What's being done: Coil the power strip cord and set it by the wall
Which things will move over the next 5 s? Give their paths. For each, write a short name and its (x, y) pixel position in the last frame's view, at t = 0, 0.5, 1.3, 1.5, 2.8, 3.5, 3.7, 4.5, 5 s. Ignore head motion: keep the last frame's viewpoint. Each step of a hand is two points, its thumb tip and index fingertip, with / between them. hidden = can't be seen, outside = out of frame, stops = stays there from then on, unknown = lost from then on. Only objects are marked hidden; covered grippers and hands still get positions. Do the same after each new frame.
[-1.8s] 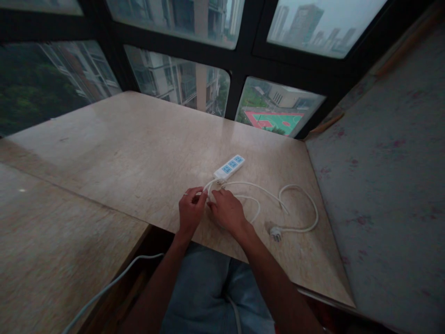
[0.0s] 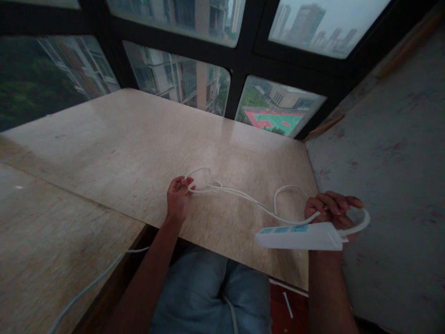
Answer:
white power strip with cord: (300, 238) (258, 231) (236, 228) (230, 226) (241, 205) (241, 198) (238, 195) (384, 159) (414, 178)
right hand: (335, 210)/(358, 207) (294, 204)/(308, 201) (270, 207)/(274, 200) (272, 207)/(273, 191) (254, 236)/(240, 228) (241, 199)/(238, 207) (233, 193)/(235, 201) unknown

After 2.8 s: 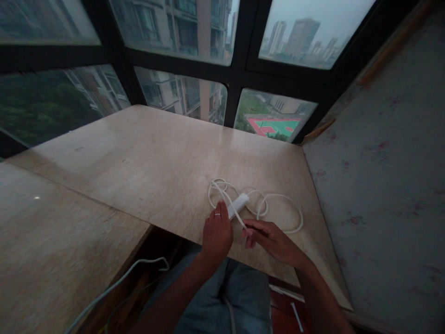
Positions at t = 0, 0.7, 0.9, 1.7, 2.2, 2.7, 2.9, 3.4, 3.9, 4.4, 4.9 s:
white power strip with cord: (236, 205) (238, 200) (235, 196) (364, 157) (385, 173) (326, 192) (304, 192) (265, 157) (252, 160) (251, 160) (246, 160)
left hand: (226, 221)/(225, 203) (230, 200)/(224, 194) (229, 208)/(232, 201) (195, 203)/(183, 188) (177, 192)/(176, 185) (177, 191)/(183, 181) (191, 194)/(199, 187) (201, 198)/(201, 198) (200, 199)/(200, 200) (191, 191)/(192, 183) (193, 196)/(193, 188)
right hand: (247, 232)/(235, 226) (238, 201)/(236, 209) (230, 195)/(233, 204) unknown

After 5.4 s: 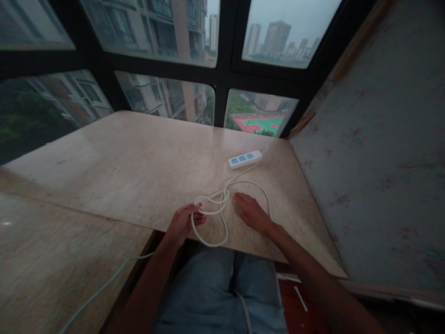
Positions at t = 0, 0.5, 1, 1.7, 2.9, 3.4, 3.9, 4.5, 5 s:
white power strip with cord: (245, 160) (249, 164) (254, 165) (257, 164) (253, 165) stops
left hand: (200, 207)/(202, 206) (219, 217)/(221, 216) (256, 226)/(252, 243) (261, 213)/(273, 210) (246, 214)/(247, 201) (233, 212)/(235, 208) (223, 210)/(226, 208) (210, 198)/(207, 192) (212, 211)/(207, 206)
right hand: (243, 214)/(231, 200) (240, 227)/(231, 216) (265, 217)/(260, 212) (279, 204)/(272, 201) (274, 199)/(266, 198) (270, 202)/(265, 201) (266, 215)/(261, 212) (260, 213)/(253, 209) (236, 199)/(227, 193)

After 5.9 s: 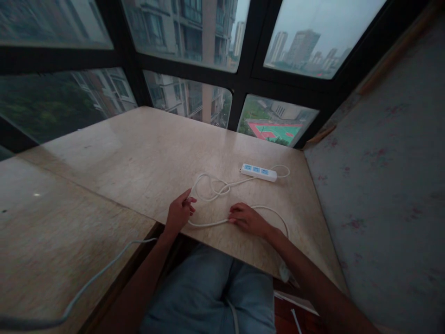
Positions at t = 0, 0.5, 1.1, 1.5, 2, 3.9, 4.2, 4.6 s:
left hand: (192, 199)/(193, 189) (185, 185)/(194, 172) (197, 172)/(197, 166) (204, 161)/(203, 164) (202, 160)/(201, 161) (190, 166)/(189, 167) stops
right hand: (231, 220)/(227, 220) (227, 180)/(222, 170) (214, 170)/(213, 171) (229, 161)/(230, 162) (255, 165)/(258, 165) (266, 141)/(265, 144) unknown

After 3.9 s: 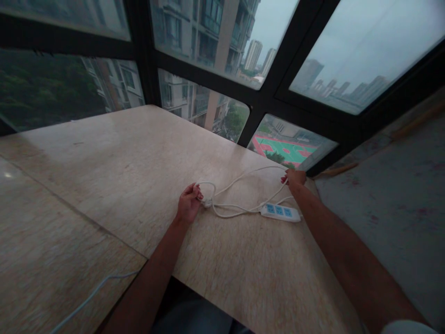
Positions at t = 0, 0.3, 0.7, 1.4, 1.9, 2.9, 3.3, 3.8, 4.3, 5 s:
white power strip with cord: (280, 212) (281, 213) (283, 212) (274, 210) (283, 216) (280, 216) (282, 217) (284, 218) (291, 223) (287, 222)
left hand: (199, 188)/(197, 187) (195, 185)/(194, 187) (196, 186)/(194, 186) (195, 185)/(195, 184) (185, 186)/(179, 180) (239, 239)/(235, 223) (241, 250)/(247, 240) (250, 256)/(247, 255) (261, 267)/(262, 263) (235, 245)/(226, 230)

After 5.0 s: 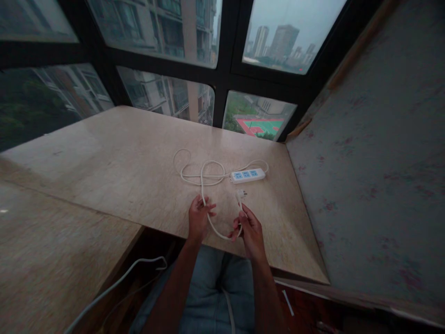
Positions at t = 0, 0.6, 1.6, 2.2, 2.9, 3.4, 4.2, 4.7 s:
left hand: (211, 203)/(204, 195) (216, 202)/(208, 195) (209, 209)/(209, 218) (192, 207)/(193, 215) (189, 192)/(196, 194) (145, 179)/(156, 180) (28, 202)/(52, 194) (10, 225)/(33, 214)
right hand: (240, 213)/(239, 202) (240, 218)/(227, 218) (223, 178)/(217, 172) (210, 177)/(206, 172) (221, 184)/(220, 180) (241, 188)/(237, 189) (272, 162)/(272, 162) unknown

